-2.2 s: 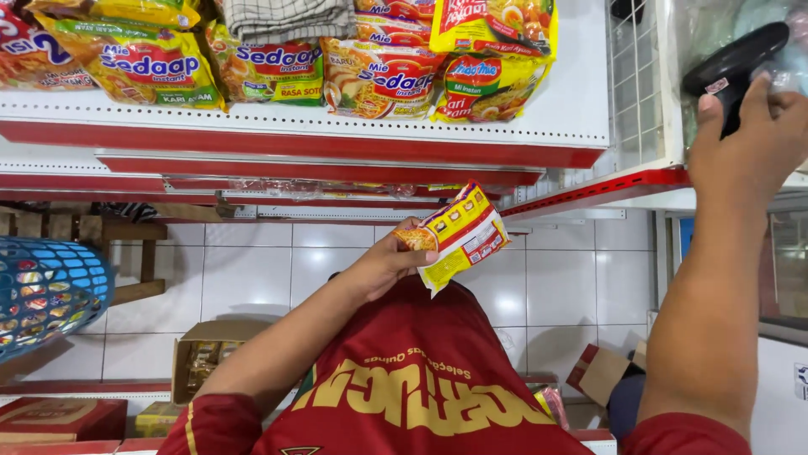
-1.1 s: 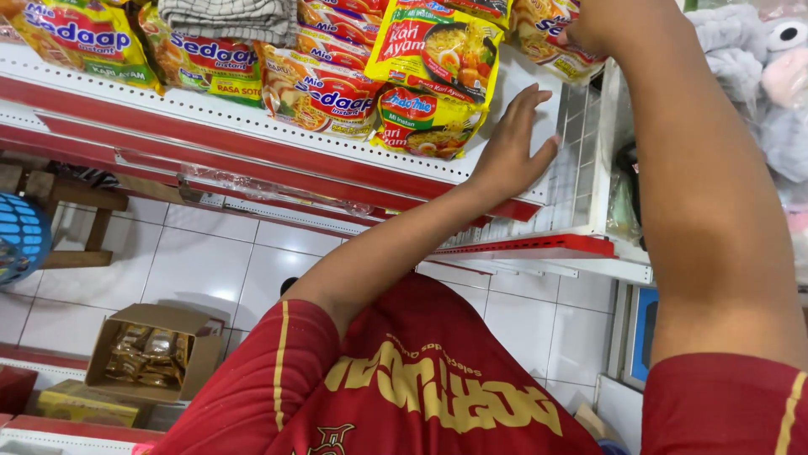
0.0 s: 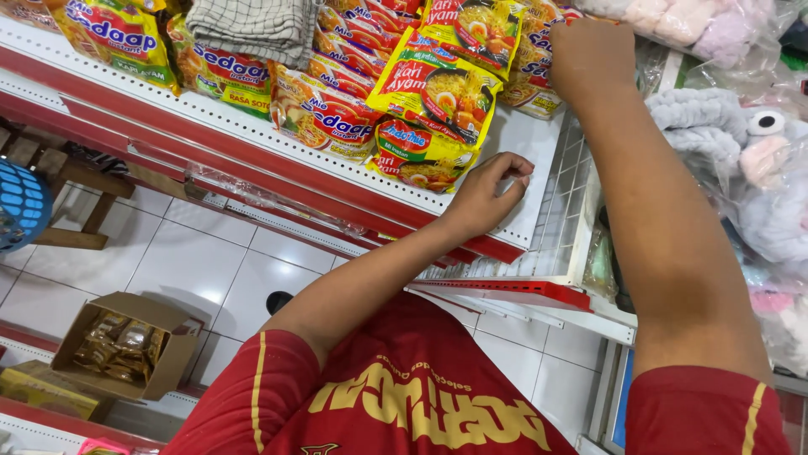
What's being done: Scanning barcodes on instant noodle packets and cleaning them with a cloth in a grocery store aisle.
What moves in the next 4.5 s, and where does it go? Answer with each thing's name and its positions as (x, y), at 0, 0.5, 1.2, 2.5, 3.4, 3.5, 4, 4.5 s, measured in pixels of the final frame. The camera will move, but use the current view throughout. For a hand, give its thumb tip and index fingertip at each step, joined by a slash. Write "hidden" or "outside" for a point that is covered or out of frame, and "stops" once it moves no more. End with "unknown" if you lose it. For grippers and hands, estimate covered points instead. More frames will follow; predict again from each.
blue plastic basket: (21, 205) (21, 205) (21, 205) (21, 205) outside outside outside outside
left hand: (526, 182)/(526, 171) (444, 260)/(431, 247) (160, 246)/(154, 246) outside (47, 236)/(40, 236) (50, 235)/(41, 229) (38, 235)/(35, 241) (23, 232)/(34, 236)
right hand: (562, 64)/(565, 47) (486, 188)/(521, 193) (212, 274)/(231, 257) (35, 217)/(48, 231) outside/(14, 238) outside/(11, 237) outside outside

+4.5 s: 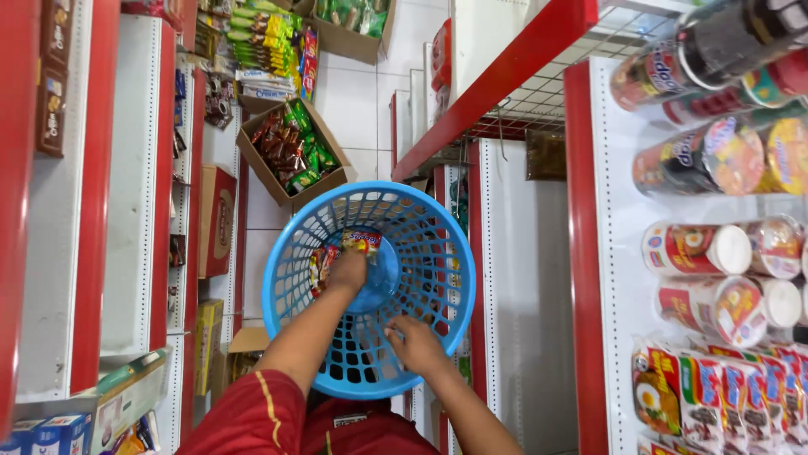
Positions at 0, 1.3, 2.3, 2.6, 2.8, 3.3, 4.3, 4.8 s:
red and white Mie Sedaap noodle packet: hidden (441, 369) outside outside outside outside (528, 450) outside
grey checked cloth: outside outside outside outside (799, 454) outside outside outside
blue plastic basket: (369, 288) (257, 48) stops
left hand: (360, 263)/(360, 264) (445, 331)/(440, 328) outside outside outside outside (530, 428)/(536, 426) (582, 450)/outside
right hand: (386, 335)/(389, 328) (471, 382)/(470, 359) outside outside outside outside outside outside

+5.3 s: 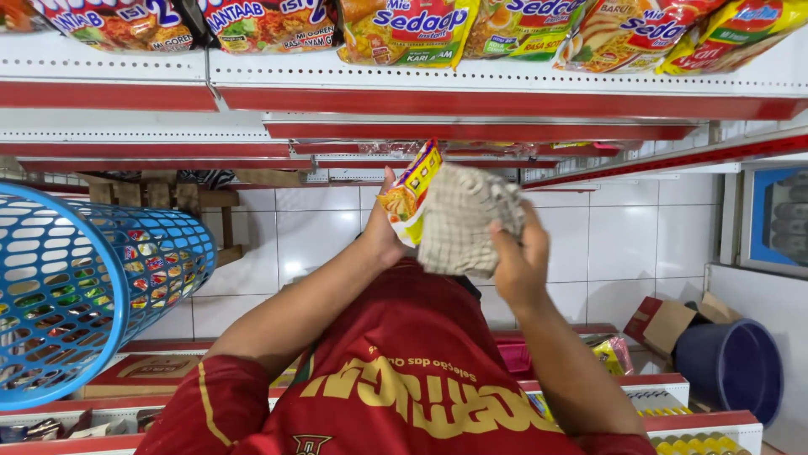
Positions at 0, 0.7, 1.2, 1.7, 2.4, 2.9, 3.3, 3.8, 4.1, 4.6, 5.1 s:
red and white Mie Sedaap noodle packet: (412, 193) (439, 199) (470, 225) (492, 219) (659, 177) (708, 173) (708, 150) (720, 139) (719, 144) (747, 155) (794, 153)
black barcode scanner: outside outside outside outside outside outside outside (773, 188) (777, 193) outside outside
grey checked cloth: (465, 221) outside stops
left hand: (384, 166)/(442, 170) (394, 187)/(437, 185) (433, 193)/(461, 213) (472, 218)/(475, 213) (626, 191)/(610, 175) (671, 186)/(649, 170) (671, 167)/(646, 152) (675, 157)/(655, 139) (675, 163)/(659, 145) (695, 173)/(674, 148) (745, 181)/(717, 157)
right hand: (496, 227)/(492, 203) (530, 78)/(544, 31) (492, 238)/(491, 219) (511, 234)/(510, 216) (734, 152)/(715, 160) outside outside (758, 220)/(759, 212) (752, 223)/(756, 215) outside outside

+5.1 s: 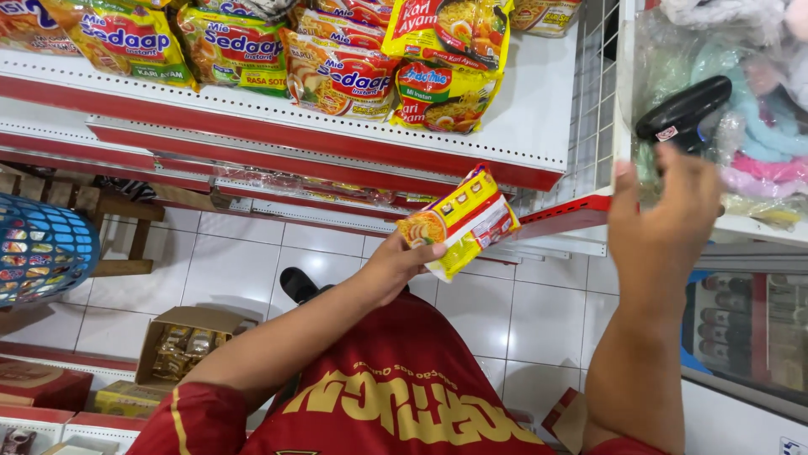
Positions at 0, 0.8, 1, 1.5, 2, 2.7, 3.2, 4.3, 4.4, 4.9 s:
red and white Mie Sedaap noodle packet: (460, 222) (570, 43) (553, 35) (539, 21) (560, 48) stops
blue plastic basket: (43, 250) (43, 250) (43, 250) (43, 250) (43, 250) (43, 250) (43, 250) outside outside outside
left hand: (443, 247)/(447, 224) (556, 149)/(558, 107) (554, 150)/(555, 110) (554, 150)/(554, 115) (521, 197)/(524, 174) (192, 320)/(197, 318) (72, 424)/(84, 416) (127, 305)/(128, 312) (143, 305)/(144, 309) (168, 319)/(158, 324)
right hand: (609, 177)/(651, 153) (569, 27)/(595, 6) (553, 20)/(576, 0) outside (544, 98)/(554, 97) (232, 314)/(240, 295) (75, 403)/(84, 378) (62, 339)/(74, 327) (69, 343)/(83, 331) (63, 331)/(78, 322)

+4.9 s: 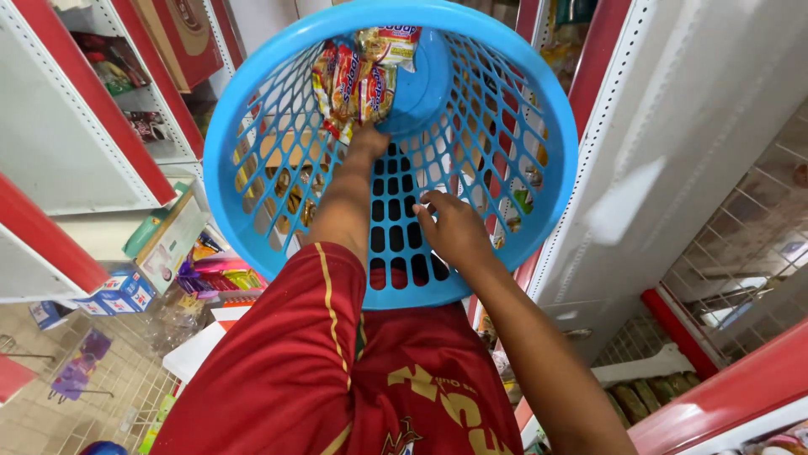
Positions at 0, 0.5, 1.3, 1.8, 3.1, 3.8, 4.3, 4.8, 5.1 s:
red and white Mie Sedaap noodle packet: (376, 92) (369, 100) (415, 199) (503, 282) outside outside outside (677, 447) outside
grey checked cloth: outside outside outside outside outside outside outside (645, 433) (751, 432)
blue plastic basket: (389, 152) (387, 152) outside stops
left hand: (390, 134)/(370, 119) (380, 117)/(375, 114) (362, 129)/(381, 105) (451, 169)/(441, 171) (701, 408)/(697, 371) (676, 438)/(670, 385) (684, 451)/(688, 410) (626, 342)/(649, 342) (643, 381)/(667, 381)
right hand: (415, 206)/(424, 196) (419, 205)/(422, 195) (469, 139)/(520, 81) (574, 227)/(527, 205) outside outside outside outside outside

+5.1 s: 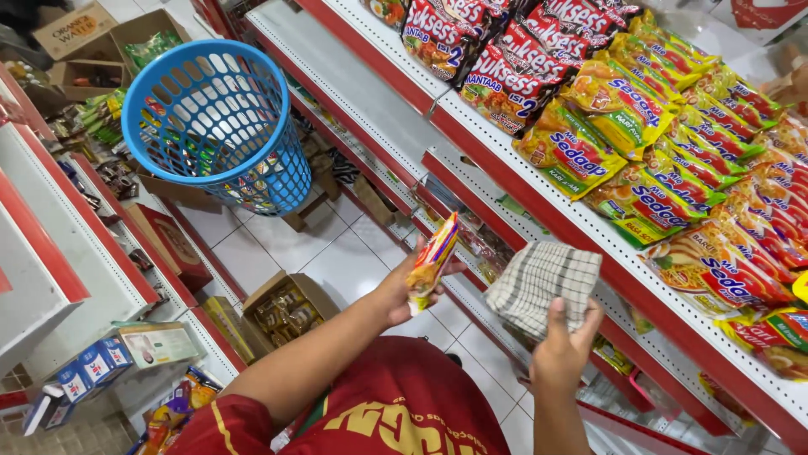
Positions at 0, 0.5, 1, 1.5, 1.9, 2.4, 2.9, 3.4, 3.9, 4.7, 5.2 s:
red and white Mie Sedaap noodle packet: (433, 259) (454, 258) (450, 281) (473, 285) (501, 271) (504, 299) (555, 336) (553, 316) (568, 337) (578, 334) (590, 340)
black barcode scanner: hidden hidden hidden hidden hidden hidden outside outside outside (655, 442) (682, 453)
grey checked cloth: (543, 288) (474, 279) outside (719, 174) (719, 174) (719, 174) (719, 174) hidden hidden hidden hidden
left hand: (421, 239)/(448, 249) (440, 245)/(486, 258) (436, 251)/(466, 262) (461, 292)/(481, 266) (467, 257)/(480, 240) (471, 282)/(465, 272) (540, 328)/(547, 323) (538, 324)/(531, 310) (555, 337)/(547, 327) (566, 333)/(557, 326) (578, 338)/(569, 331)
right hand: (558, 300)/(569, 289) (480, 323)/(477, 294) (801, 264)/outside (571, 272)/(600, 234) (526, 300)/(524, 287) (519, 347)/(521, 348) (585, 382)/(588, 385) outside outside (602, 448)/(604, 439) outside/(624, 453)

